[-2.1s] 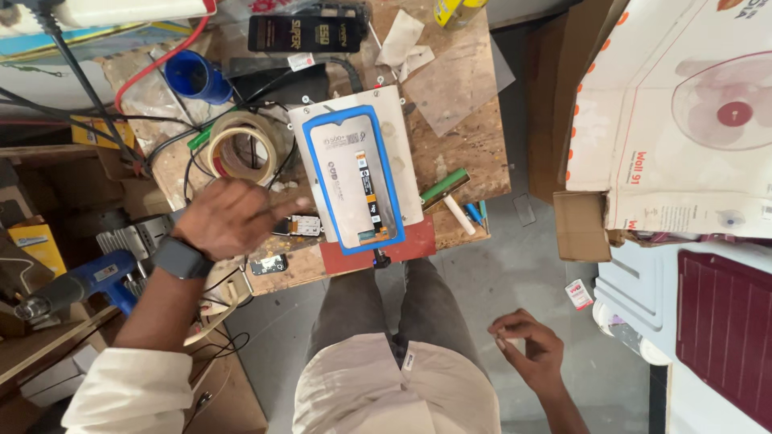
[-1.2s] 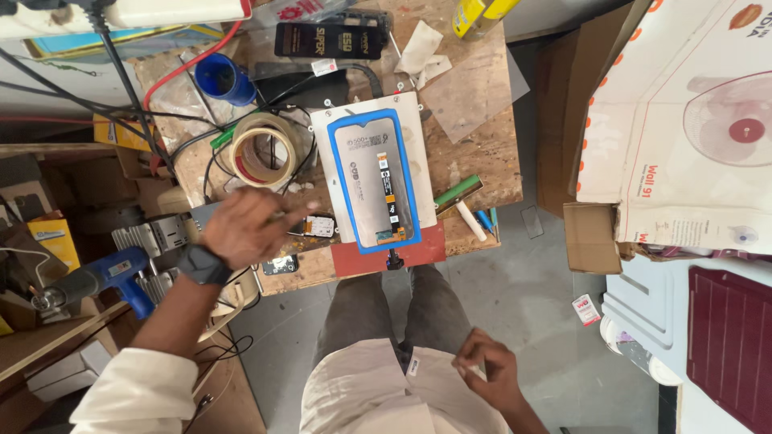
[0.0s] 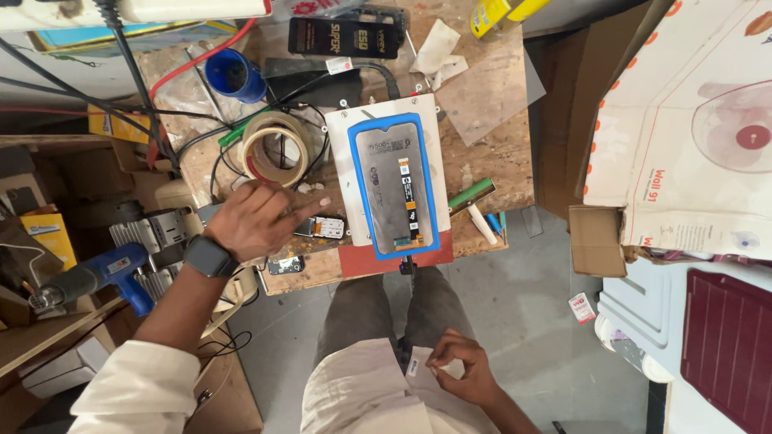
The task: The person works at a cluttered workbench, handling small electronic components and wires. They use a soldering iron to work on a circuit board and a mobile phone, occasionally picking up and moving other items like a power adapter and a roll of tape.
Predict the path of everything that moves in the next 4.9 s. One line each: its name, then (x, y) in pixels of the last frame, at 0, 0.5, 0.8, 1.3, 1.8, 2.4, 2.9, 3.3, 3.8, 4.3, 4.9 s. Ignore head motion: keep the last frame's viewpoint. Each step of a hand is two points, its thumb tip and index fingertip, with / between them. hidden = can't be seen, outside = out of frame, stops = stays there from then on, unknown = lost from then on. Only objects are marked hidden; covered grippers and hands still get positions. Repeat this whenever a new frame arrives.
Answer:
small white grip with thin cutting wire: (439, 369) (442, 300) (414, 343) (420, 354) (397, 347) (407, 324) (365, 373) (399, 316) (362, 365) (398, 309) (385, 317)
left hand: (286, 217)/(321, 197) (204, 199)/(233, 169) (238, 213)/(265, 189) (248, 205)/(283, 189) (230, 216)/(261, 199) (202, 227)/(229, 204) (260, 229)/(290, 217) (197, 232)/(221, 208) (264, 248)/(265, 226) (198, 241)/(194, 243) (203, 230)/(201, 233)
right hand: (435, 367)/(442, 365) (433, 300)/(437, 297) (408, 340)/(414, 339) (411, 352)/(416, 349) (388, 346)/(393, 345) (398, 323)/(402, 319) (357, 376)/(361, 372) (391, 317)/(395, 310) (353, 367)/(357, 363) (387, 309)/(392, 304) (376, 315)/(380, 312)

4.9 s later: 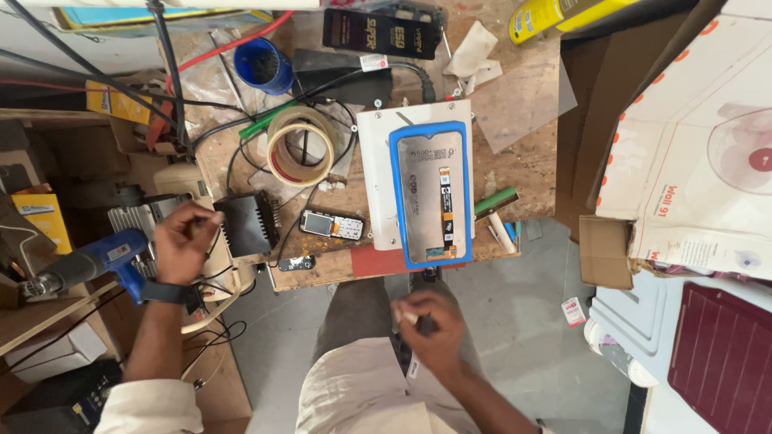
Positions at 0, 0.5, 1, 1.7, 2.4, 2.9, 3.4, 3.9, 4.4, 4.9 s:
small white grip with thin cutting wire: (409, 316) (393, 325) (426, 298) (434, 333) (481, 375) (514, 387) (500, 395) (508, 347) (629, 271) (624, 217)
small spool of gold wire: hidden hidden hidden (168, 159) (293, 200) (354, 270) (304, 235) (234, 190) (300, 70) (271, 80)
left hand: (220, 218)/(218, 221) (231, 201)/(227, 205) (196, 217)/(194, 217) (199, 143)/(191, 150) (322, 196)/(316, 190) (381, 265)/(381, 253) (330, 229)/(323, 225) (262, 170)/(252, 168) (332, 49)/(319, 52) (299, 58)/(287, 68)
right hand: (399, 314)/(404, 311) (382, 322)/(388, 320) (416, 294)/(421, 289) (425, 328)/(428, 324) (471, 371)/(473, 367) (509, 390)/(509, 386) (488, 398)/(490, 393) (496, 346)/(495, 341) (616, 259)/(626, 252) (610, 212)/(618, 203)

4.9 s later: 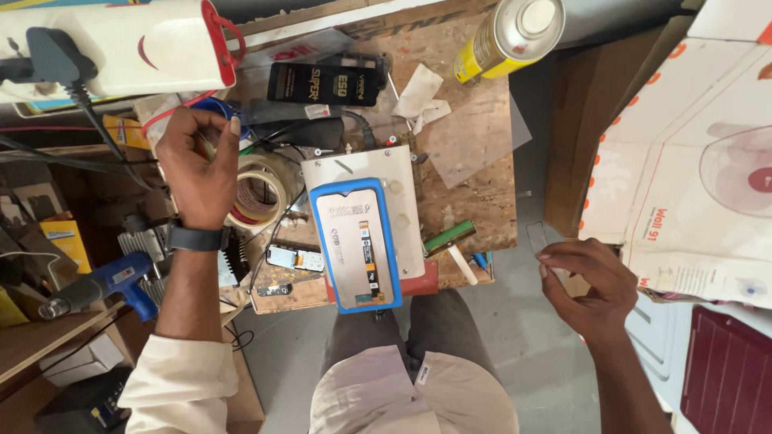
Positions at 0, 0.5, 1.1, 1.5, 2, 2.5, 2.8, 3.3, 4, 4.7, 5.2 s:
small white grip with thin cutting wire: (555, 270) (544, 257) (539, 256) (515, 267) (507, 287) (466, 286) (496, 293) (490, 349) (530, 237) (477, 234) (504, 193)
small spool of gold wire: (206, 143) (192, 158) (182, 162) (183, 168) (178, 186) hidden hidden hidden hidden hidden hidden
left hand: (233, 121)/(222, 131) (220, 134)/(211, 147) (209, 142)/(201, 155) (210, 148)/(202, 158) (203, 170)/(197, 179) (192, 211)/(190, 216) (200, 234)/(197, 236) (236, 244)/(230, 246) (232, 314)/(237, 295) (281, 402)/(287, 373) (295, 386)/(297, 358)
right hand: (544, 263)/(548, 257) (534, 253)/(536, 245) (530, 251)/(534, 241) (511, 270)/(510, 253) (500, 291)/(499, 280) (460, 296)/(461, 285) (490, 303)/(495, 295) (473, 352)/(483, 348) (517, 244)/(513, 236) (470, 247)/(466, 236) (501, 208)/(495, 197)

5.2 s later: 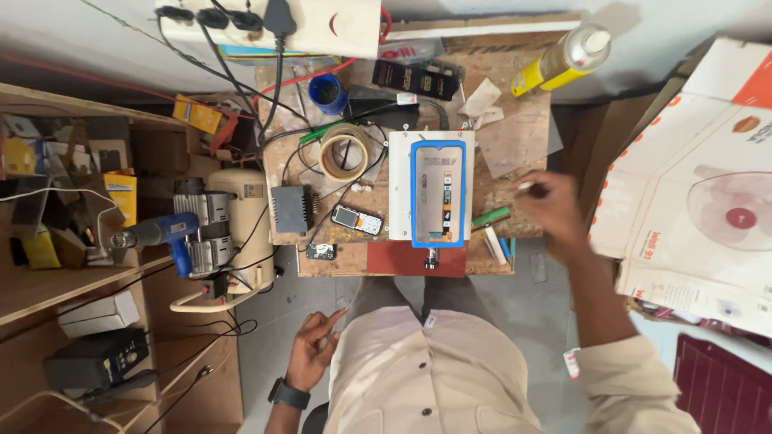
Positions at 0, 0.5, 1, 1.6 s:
small white grip with thin cutting wire: (525, 187) (506, 178) (548, 188) (534, 182)
left hand: (337, 336)/(342, 310) (296, 285)/(299, 283) (323, 224)/(318, 221) (316, 290)/(317, 279)
right hand: (521, 198)/(518, 190) (501, 185)/(498, 178) (541, 195)/(536, 188) (524, 196)/(522, 187)

